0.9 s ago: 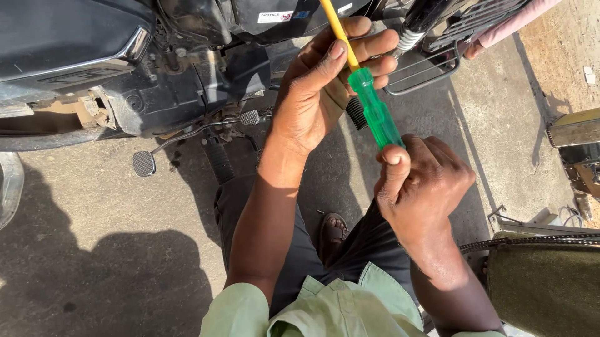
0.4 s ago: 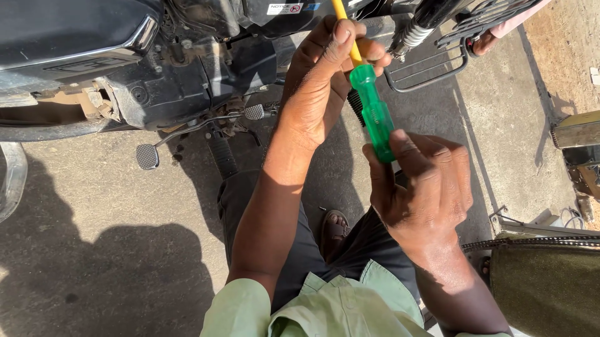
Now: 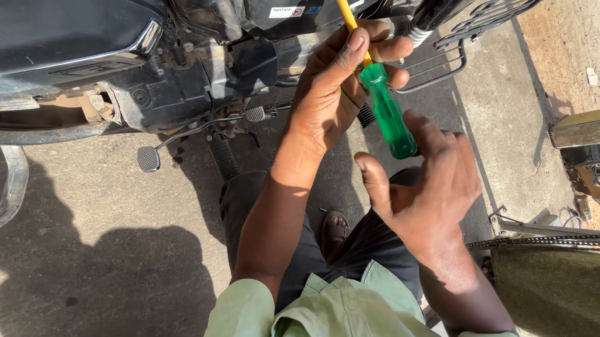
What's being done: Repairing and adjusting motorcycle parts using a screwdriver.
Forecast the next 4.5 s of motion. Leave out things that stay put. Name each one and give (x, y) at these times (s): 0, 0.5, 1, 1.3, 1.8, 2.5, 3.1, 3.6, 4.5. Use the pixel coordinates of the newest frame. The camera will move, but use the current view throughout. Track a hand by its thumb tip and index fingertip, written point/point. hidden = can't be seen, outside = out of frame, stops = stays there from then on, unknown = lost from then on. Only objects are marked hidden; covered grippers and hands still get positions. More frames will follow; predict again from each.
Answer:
screwdriver with green handle and yellow shaft: (372, 77) (371, 69) (385, 77) (369, 81) (367, 88) (357, 77) (375, 80) (375, 35) (450, 165)
left hand: (353, 43)/(381, 36) (344, 41)/(376, 22) (355, 43)/(383, 35) (342, 43)/(372, 38) (351, 47)/(377, 37) (334, 46)/(365, 29) (349, 50)/(379, 34) (321, 54)/(338, 50) unknown
right hand: (369, 150)/(410, 131) (374, 135)/(409, 142) (376, 103)/(368, 96) (368, 117)/(389, 83) (360, 129)/(387, 97) (350, 114)/(367, 95) (356, 104)/(363, 67) (382, 97)/(393, 46) (439, 173)/(450, 159)

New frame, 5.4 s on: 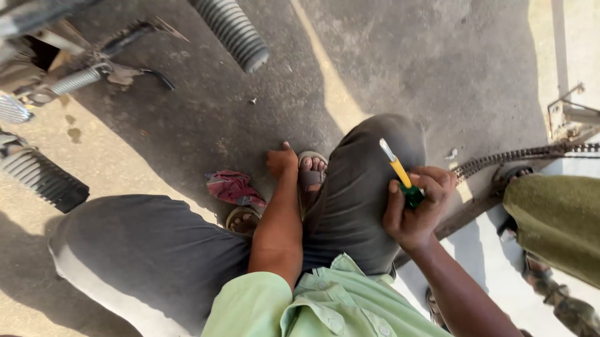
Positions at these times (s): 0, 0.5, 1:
screwdriver with green handle and yellow shaft: (408, 187) (404, 171) (389, 180)
left hand: (284, 140)/(276, 153) (288, 155)/(282, 157) (285, 142)/(280, 145)
right hand: (398, 178)/(414, 177) (393, 169)/(407, 162) (377, 176)/(392, 170)

